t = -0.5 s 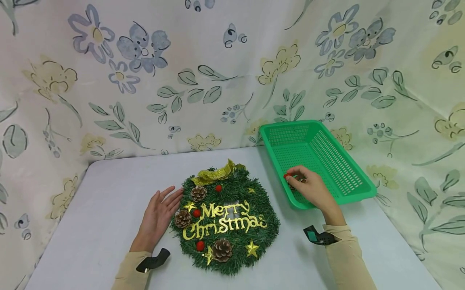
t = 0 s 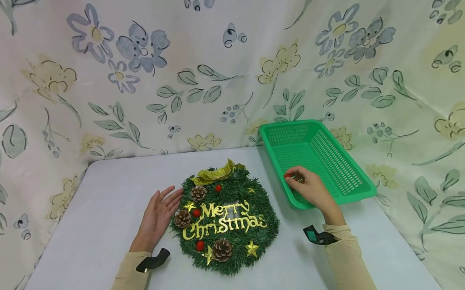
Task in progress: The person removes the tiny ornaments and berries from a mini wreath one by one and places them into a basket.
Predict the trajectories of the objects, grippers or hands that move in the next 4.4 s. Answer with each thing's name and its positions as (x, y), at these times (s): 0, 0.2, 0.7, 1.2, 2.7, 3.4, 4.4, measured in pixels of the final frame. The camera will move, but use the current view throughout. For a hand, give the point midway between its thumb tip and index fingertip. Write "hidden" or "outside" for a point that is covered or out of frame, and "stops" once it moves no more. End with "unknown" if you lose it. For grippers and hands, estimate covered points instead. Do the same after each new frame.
small red berry: (287, 176) hidden hidden hidden (316, 194) stops
right hand: (285, 178) (286, 178) (285, 178) (286, 175) (259, 190) (242, 203) (224, 223)

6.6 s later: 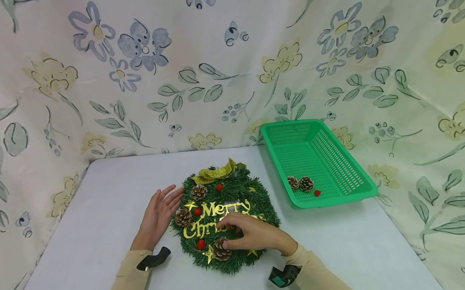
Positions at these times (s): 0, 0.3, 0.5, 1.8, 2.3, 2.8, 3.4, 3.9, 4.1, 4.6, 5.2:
brown pine cone: (222, 250) (222, 250) (222, 250) (223, 245) (224, 244) (224, 242) (225, 239) (225, 237) (227, 235) (229, 232) (231, 227)
right hand: (218, 238) (218, 243) (217, 246) (217, 249) (218, 250) (219, 248) (219, 245) (220, 242) (222, 239) (224, 236) (227, 230)

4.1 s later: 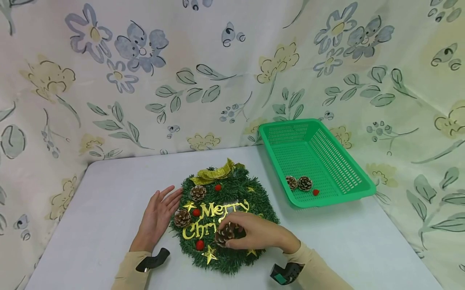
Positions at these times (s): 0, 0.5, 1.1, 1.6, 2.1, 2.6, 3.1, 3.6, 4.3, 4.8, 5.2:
brown pine cone: (226, 235) (228, 232) (230, 227) (234, 219) (237, 213) (241, 207) (246, 200) (251, 194) (259, 187) (264, 183) (269, 178)
right hand: (220, 240) (222, 236) (225, 230) (230, 221) (234, 215) (238, 210) (244, 202) (249, 197) (258, 190) (262, 185) (267, 180)

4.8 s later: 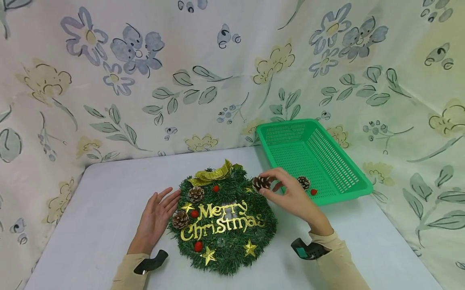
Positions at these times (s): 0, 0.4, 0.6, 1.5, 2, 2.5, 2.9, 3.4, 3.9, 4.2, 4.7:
brown pine cone: (261, 184) (266, 178) (270, 176) (281, 169) (283, 168) (286, 165) (288, 158) (289, 149) stops
right hand: (260, 186) (265, 181) (268, 177) (279, 169) (281, 168) (284, 164) (286, 158) (288, 149) stops

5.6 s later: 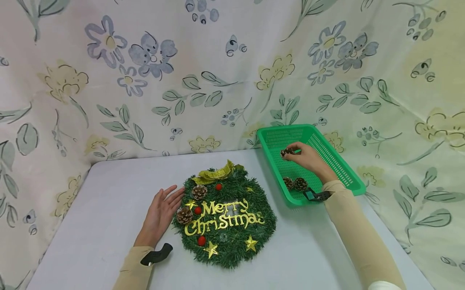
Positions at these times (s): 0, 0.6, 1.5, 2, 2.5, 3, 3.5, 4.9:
brown pine cone: (287, 153) (284, 155) (282, 160) (281, 172) stops
right hand: (286, 152) (283, 153) (281, 159) (280, 161) (280, 152) (272, 140) (257, 137) (228, 150)

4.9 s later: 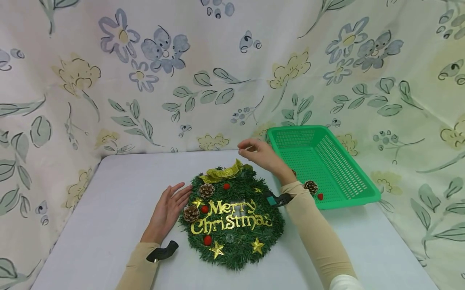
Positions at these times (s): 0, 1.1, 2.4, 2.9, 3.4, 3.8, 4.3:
right hand: (238, 150) (224, 172) (221, 188) stops

